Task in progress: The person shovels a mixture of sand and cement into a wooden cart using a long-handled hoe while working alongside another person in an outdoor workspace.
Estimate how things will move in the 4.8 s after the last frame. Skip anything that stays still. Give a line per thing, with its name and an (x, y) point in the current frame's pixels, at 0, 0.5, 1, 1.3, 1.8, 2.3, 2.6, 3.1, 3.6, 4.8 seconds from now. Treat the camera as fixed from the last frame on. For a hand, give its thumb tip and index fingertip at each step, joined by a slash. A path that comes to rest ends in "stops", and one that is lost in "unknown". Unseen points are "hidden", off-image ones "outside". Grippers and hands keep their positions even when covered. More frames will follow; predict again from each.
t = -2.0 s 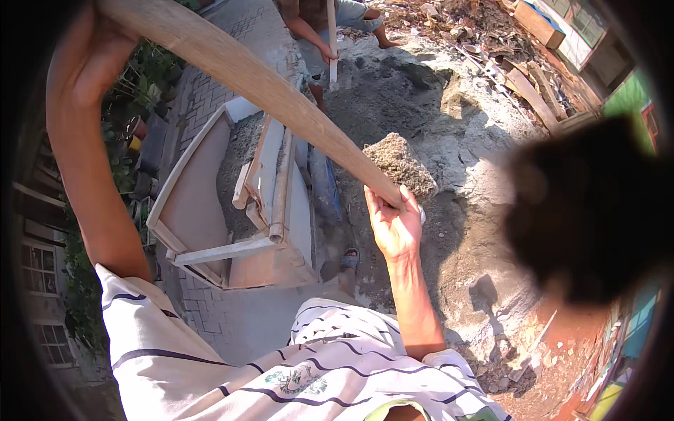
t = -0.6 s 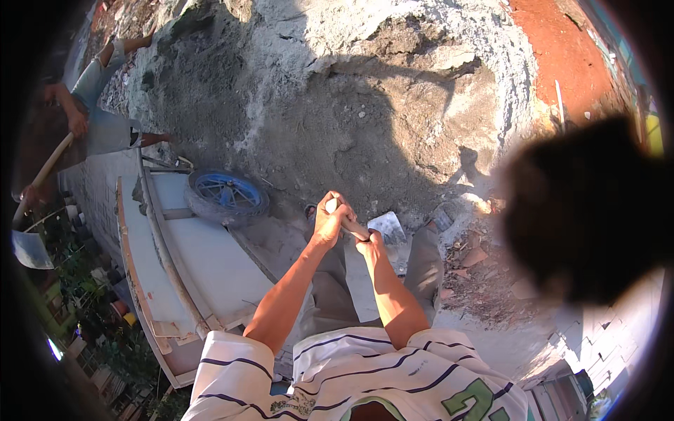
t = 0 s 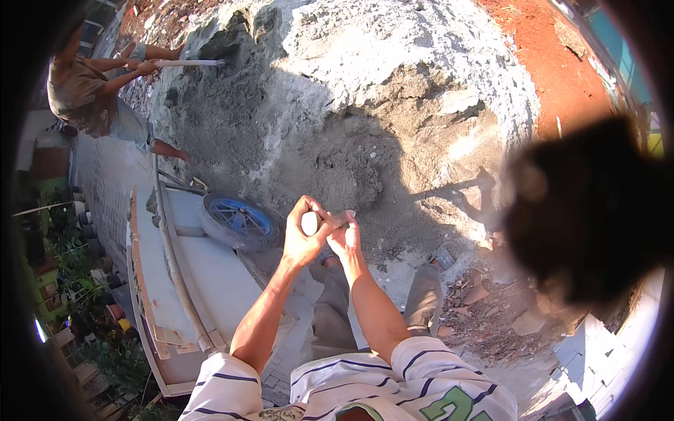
long wooden-handled hoe: (335, 221) (184, 314) (105, 394) (157, 399) (306, 290) (400, 247) (407, 237) (287, 267) (107, 365) (364, 268)
right hand: (347, 213)/(337, 214) (322, 254)/(299, 259) (91, 368)/(100, 369) (138, 368)/(144, 370) (357, 267)/(355, 268) (391, 249)/(390, 246) (404, 230)/(401, 231) (387, 229)/(371, 223) (91, 352)/(97, 352) (364, 273)/(361, 271)

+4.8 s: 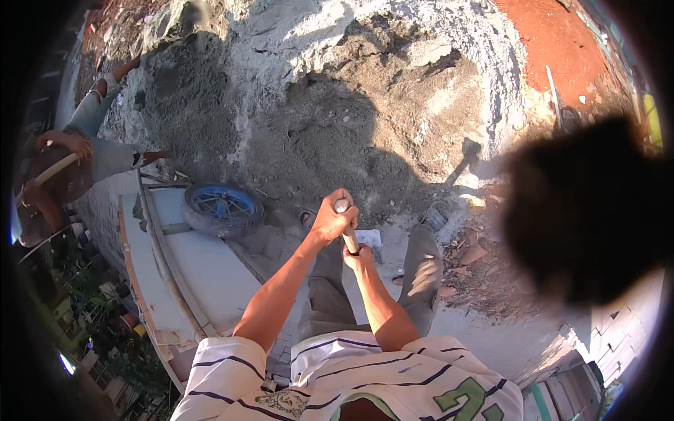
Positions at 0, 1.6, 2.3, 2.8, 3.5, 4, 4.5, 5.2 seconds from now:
long wooden-handled hoe: (351, 240) (131, 397) (188, 338) (352, 246) (307, 184) (154, 331) (143, 374) (220, 274)
right hand: (356, 242)/(353, 240) (106, 362)/(113, 361) (253, 249)/(254, 252) (362, 245)/(356, 240) (336, 171)/(325, 174) (266, 232)/(253, 239) (113, 346)/(119, 345) (296, 217)/(296, 219)

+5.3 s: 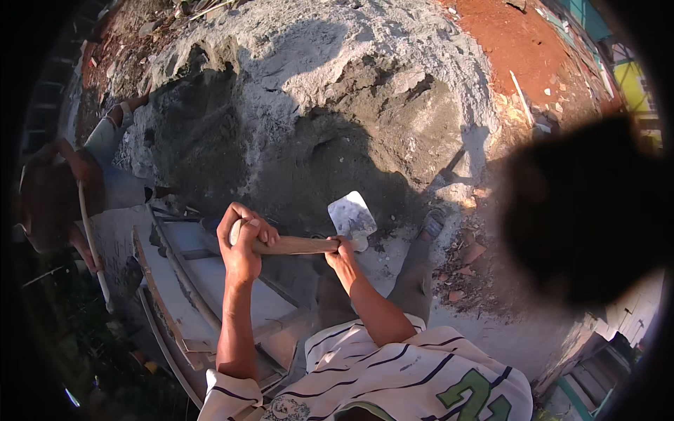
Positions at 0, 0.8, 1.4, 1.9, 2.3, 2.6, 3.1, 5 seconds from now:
long wooden-handled hoe: (307, 245) (391, 195) (218, 295) outside (207, 413) (209, 379) (355, 252) outside
left hand: (250, 229)/(247, 230) (418, 190)/(418, 186) (81, 386)/(94, 387) unknown
right hand: (335, 239)/(335, 240) (388, 181)/(384, 183) (321, 230)/(319, 231) (133, 376)/(138, 377) (166, 390)/(168, 388) (237, 275)/(238, 276) (361, 249)/(359, 249) (132, 405)/(138, 403)

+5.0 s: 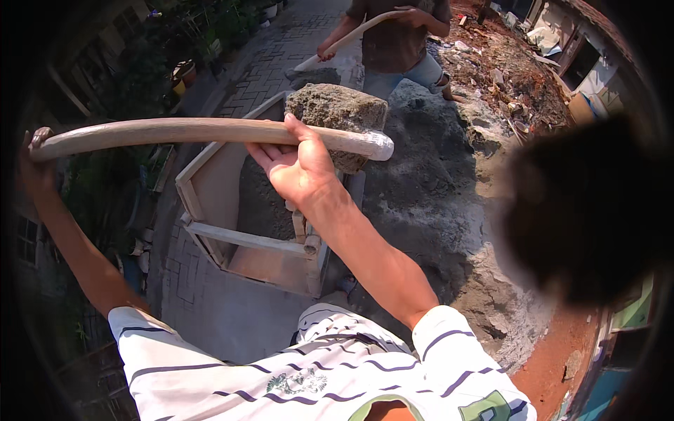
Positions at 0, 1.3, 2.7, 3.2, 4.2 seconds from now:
long wooden-handled hoe: (232, 131) (403, 305) (226, 127) (276, 216) (395, 366)
right hand: (292, 117)/(286, 123) (386, 302)/(386, 297) (317, 120)/(308, 123) (388, 194)/(383, 195) (368, 370)/(369, 368)

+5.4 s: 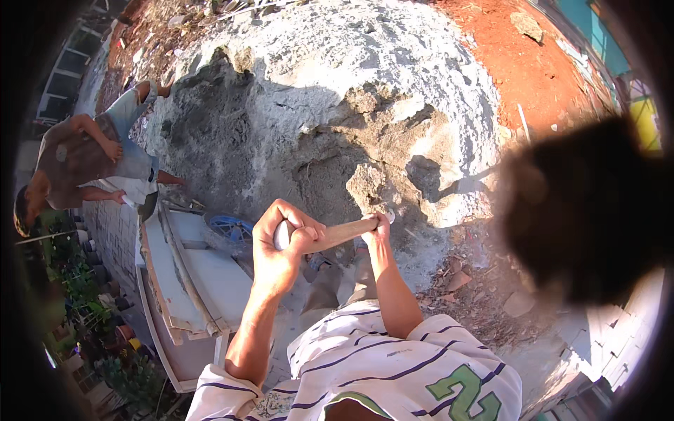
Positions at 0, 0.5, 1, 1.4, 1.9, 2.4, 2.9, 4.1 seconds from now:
long wooden-handled hoe: (345, 232) (103, 301) (121, 394) (155, 387) (223, 269) (346, 218) (344, 177) (106, 374)
right hand: (377, 211)/(375, 214) (188, 228)/(180, 230) (108, 345)/(114, 346) (126, 350)/(129, 349) (284, 201)/(286, 207) (372, 225)/(373, 225) (351, 178)/(353, 181) (96, 315)/(99, 319)

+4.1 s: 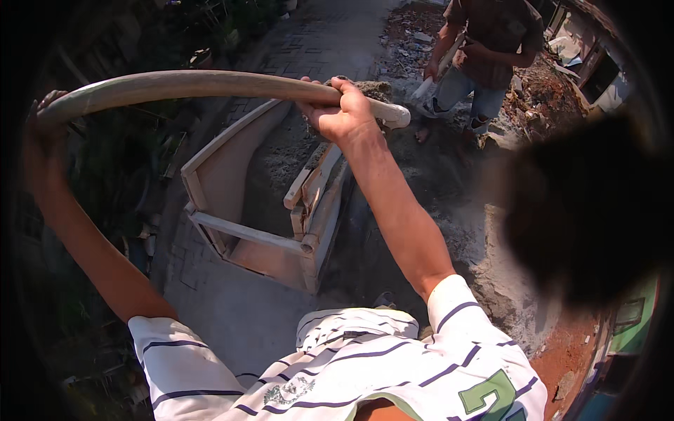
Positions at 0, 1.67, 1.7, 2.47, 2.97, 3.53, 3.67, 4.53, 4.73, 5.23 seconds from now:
long wooden-handled hoe: (242, 84) (428, 289) (435, 285) (430, 268) (273, 111) (294, 230) (351, 253) (420, 258) (424, 273) (427, 230)
right hand: (335, 82)/(325, 84) (413, 286)/(414, 287) (420, 282)/(420, 284) (426, 293)/(423, 286) (349, 127)/(328, 129) (401, 245)/(394, 239) (424, 276)/(417, 274) (416, 270)/(415, 271) (413, 268)/(412, 268) (421, 280)/(416, 275)

